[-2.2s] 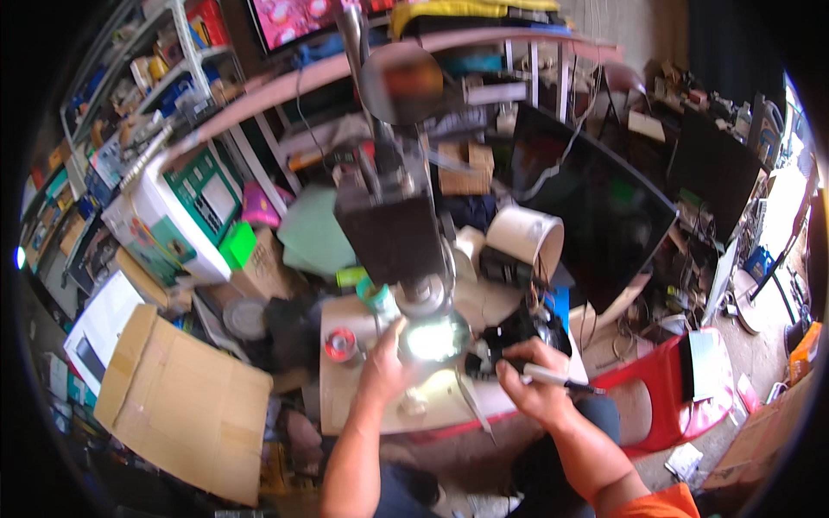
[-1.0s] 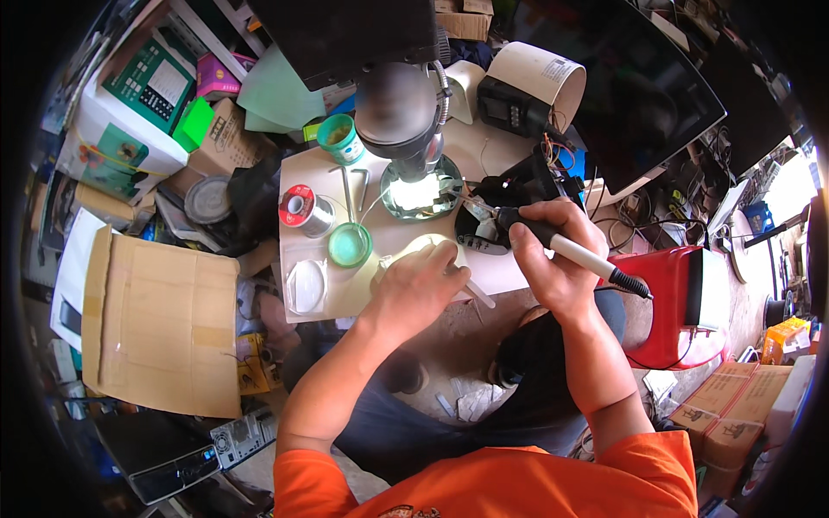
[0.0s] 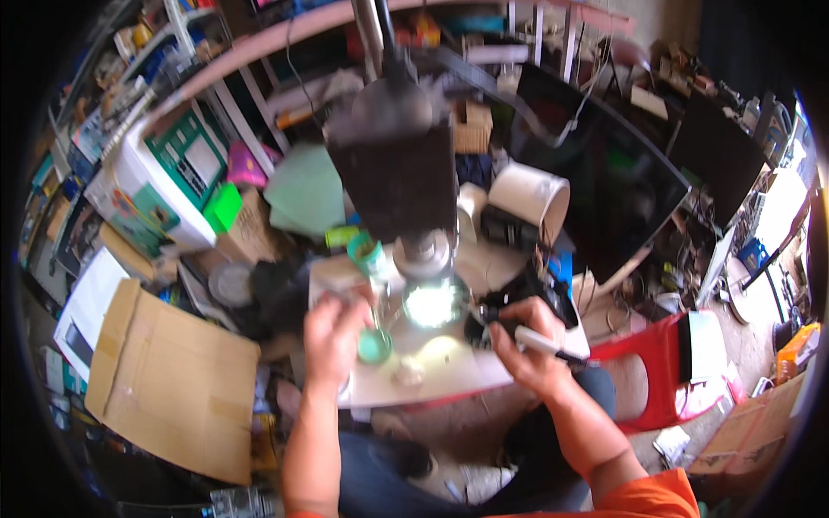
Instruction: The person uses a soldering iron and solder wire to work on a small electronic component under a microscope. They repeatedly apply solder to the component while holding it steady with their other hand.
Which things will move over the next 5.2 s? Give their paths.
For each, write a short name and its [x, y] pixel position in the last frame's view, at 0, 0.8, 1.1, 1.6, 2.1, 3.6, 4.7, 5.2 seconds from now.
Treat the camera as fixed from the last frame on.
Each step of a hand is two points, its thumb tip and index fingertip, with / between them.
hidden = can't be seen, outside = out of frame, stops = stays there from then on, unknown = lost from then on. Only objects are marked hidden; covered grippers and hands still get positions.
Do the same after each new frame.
white and black soldering iron: [526, 335] [513, 337] [512, 336] [507, 338] [505, 339] [519, 338] [509, 342] [504, 340]
metal tweezers: [350, 295] [381, 276] [380, 273] [378, 281] stops
left hand: [362, 305]/[366, 292] [397, 282]/[400, 276] [396, 284]/[399, 279] [399, 290]/[401, 284] [398, 291]/[399, 284] [397, 286]/[400, 281] [399, 291]/[399, 290] [400, 291]/[402, 288]
right hand: [494, 330]/[506, 317] [491, 338]/[498, 326] [487, 339]/[496, 327] [479, 337]/[491, 328] [479, 337]/[490, 329] [493, 334]/[504, 326] [482, 340]/[493, 331] [478, 338]/[489, 332]

